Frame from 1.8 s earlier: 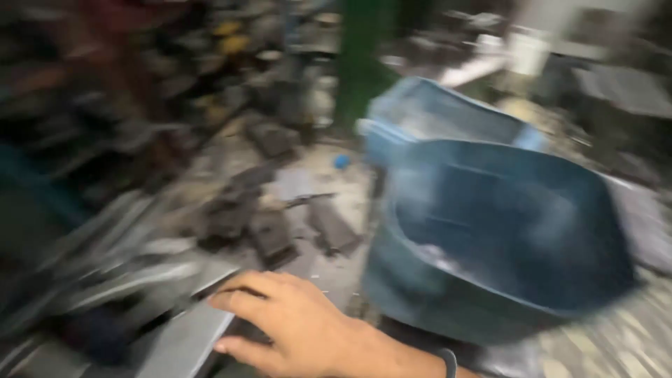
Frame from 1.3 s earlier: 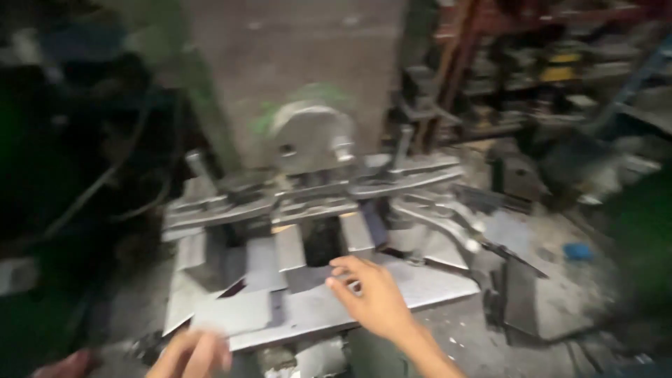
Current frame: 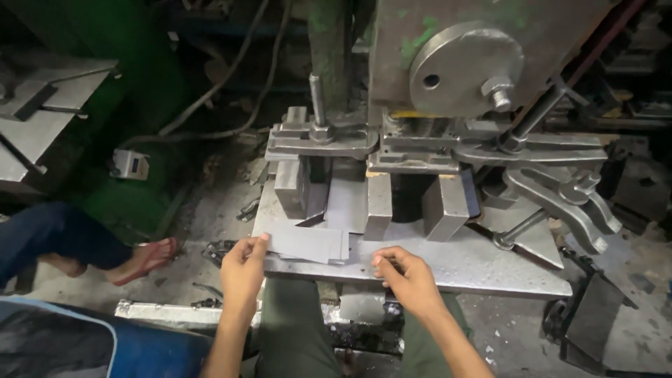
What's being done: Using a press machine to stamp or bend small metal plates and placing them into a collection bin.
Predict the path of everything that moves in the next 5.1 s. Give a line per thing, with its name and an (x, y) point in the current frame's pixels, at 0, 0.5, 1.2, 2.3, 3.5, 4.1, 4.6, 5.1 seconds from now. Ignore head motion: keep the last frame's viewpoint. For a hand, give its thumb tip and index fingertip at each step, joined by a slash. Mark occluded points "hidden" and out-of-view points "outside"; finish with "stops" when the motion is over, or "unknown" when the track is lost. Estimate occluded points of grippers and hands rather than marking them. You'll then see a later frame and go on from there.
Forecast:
small rectangular metal plate: (299, 243) (368, 172) (384, 144) (396, 158) (390, 136) (390, 147) (400, 243) (394, 245)
left hand: (260, 240)/(266, 247) (328, 181)/(334, 182) (352, 153)/(354, 153) (367, 176)/(373, 185) (348, 150)/(350, 149) (341, 162)/(341, 163) (260, 248)/(264, 248) (250, 250)/(264, 257)
right hand: (380, 265)/(373, 262) (382, 204)/(377, 195) (396, 149)/(393, 153) (382, 171)/(386, 160) (404, 145)/(404, 148) (405, 156)/(407, 159) (423, 256)/(418, 255) (413, 264)/(403, 272)

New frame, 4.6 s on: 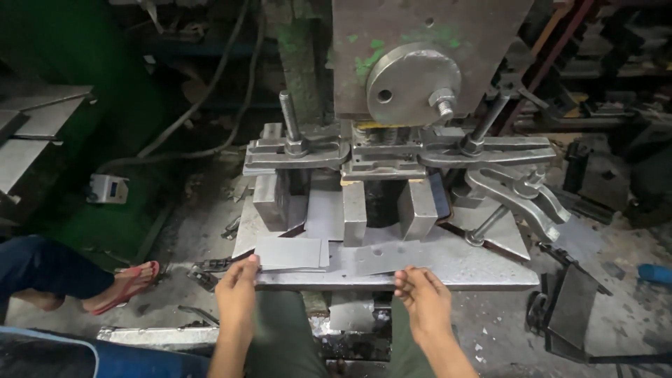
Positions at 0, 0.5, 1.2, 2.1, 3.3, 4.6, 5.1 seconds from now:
small rectangular metal plate: (288, 253) (283, 255) (365, 184) (372, 156) (368, 174) (376, 164) (389, 264)
left hand: (253, 262)/(258, 262) (243, 264)/(257, 271) (320, 190)/(328, 189) (341, 171)/(343, 171) (342, 182)/(346, 185) (320, 210)/(321, 210) (252, 269)/(252, 268)
right hand: (411, 272)/(407, 271) (402, 280)/(392, 288) (378, 211)/(376, 201) (389, 166)/(390, 170) (385, 179)/(390, 184) (390, 174)/(393, 176) (409, 278)/(406, 277)

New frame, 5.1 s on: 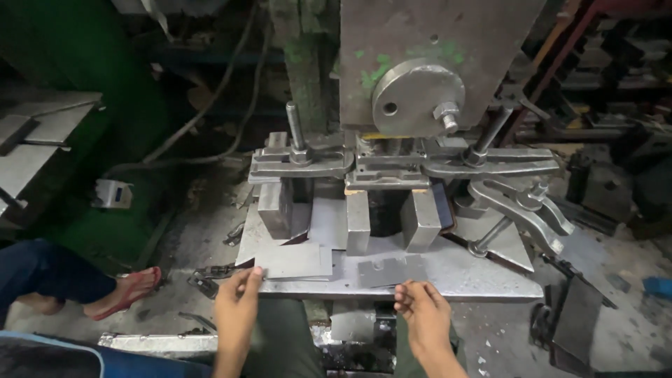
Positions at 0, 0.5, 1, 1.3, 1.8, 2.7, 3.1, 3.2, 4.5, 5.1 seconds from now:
small rectangular metal plate: (288, 260) (342, 209) (375, 163) (376, 161) (377, 161) (385, 180) (372, 158) (372, 157) (386, 246) (381, 266)
small rectangular metal plate: hidden hidden (282, 258) (282, 258) (282, 258) (282, 258) (282, 258) (282, 258) (291, 259) (283, 238)
left hand: (254, 274)/(254, 273) (298, 223)/(306, 218) (337, 172)/(339, 172) (338, 173)/(339, 173) (342, 175)/(342, 175) (344, 207)/(342, 205) (341, 171)/(339, 170) (339, 170)/(338, 169) (258, 268)/(260, 270) (246, 243)/(258, 246)
right hand: (411, 285)/(408, 284) (381, 250)/(374, 244) (386, 172)/(386, 174) (388, 171)/(389, 176) (390, 172)/(389, 177) (394, 185)/(399, 180) (386, 172)/(386, 171) (385, 170)/(385, 171) (406, 255)/(402, 259) (394, 271)/(384, 274)

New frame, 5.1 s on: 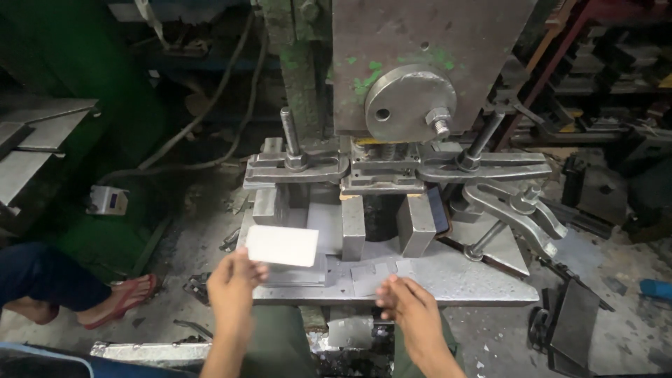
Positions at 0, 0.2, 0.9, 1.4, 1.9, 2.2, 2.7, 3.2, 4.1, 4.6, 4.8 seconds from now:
small rectangular metal plate: (282, 246) (335, 214) (371, 168) (373, 167) (373, 164) (382, 181) (370, 168) (372, 167) (380, 251) (379, 277) (379, 277)
small rectangular metal plate: (296, 271) (296, 271) (296, 271) (296, 271) (296, 271) (296, 271) (296, 271) (296, 271) (288, 267) (308, 235) (367, 204)
left hand: (245, 251)/(257, 254) (292, 221)/(300, 220) (333, 182)/(336, 181) (336, 181)/(338, 181) (339, 182)/(345, 185) (346, 217)/(352, 216) (338, 179)/(339, 179) (339, 181)/(339, 180) (257, 271)/(246, 272) (264, 242)/(272, 238) (320, 210)/(327, 207)
right hand: (393, 279)/(383, 282) (375, 251)/(365, 244) (382, 180)/(382, 182) (384, 179)/(382, 182) (373, 193)/(374, 187) (383, 191)/(384, 184) (385, 179)/(386, 183) (389, 177)/(391, 180) (401, 263)/(396, 267) (393, 280)/(387, 284) (377, 238)/(371, 230)

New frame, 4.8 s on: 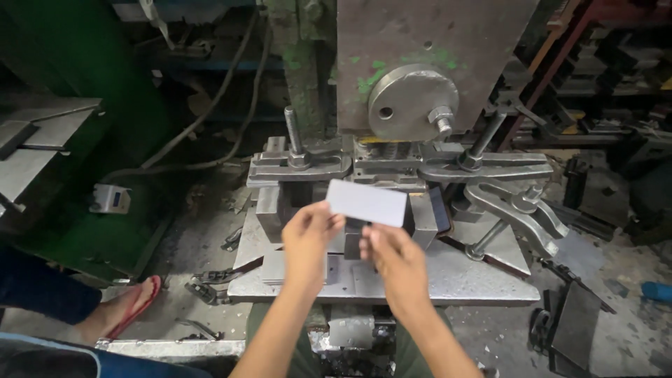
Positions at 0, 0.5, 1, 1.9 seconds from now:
small rectangular metal plate: (366, 203) (375, 167) (372, 166) (369, 182)
left hand: (321, 210)/(327, 207) (335, 180)/(336, 180) (337, 179)/(338, 180) (341, 190)/(345, 192)
right hand: (377, 238)/(371, 230) (382, 178)/(380, 181) (381, 178)/(379, 182) (386, 188)/(389, 193)

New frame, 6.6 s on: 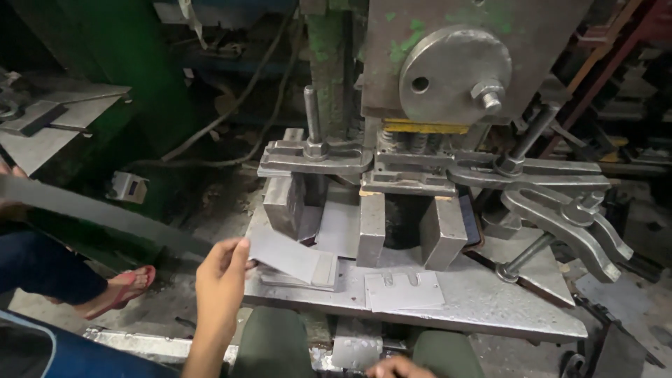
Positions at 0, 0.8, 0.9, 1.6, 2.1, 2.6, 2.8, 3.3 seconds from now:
small rectangular metal plate: (281, 254) (331, 183) (348, 187) (403, 165) (409, 166) (409, 168) (402, 172) (403, 179)
left hand: (247, 247)/(253, 247) (295, 187)/(300, 187) (300, 188)/(306, 187) (363, 173)/(363, 174) (367, 174)/(368, 177) (369, 177)/(372, 177) (376, 187)/(381, 190) (367, 182)/(368, 181)

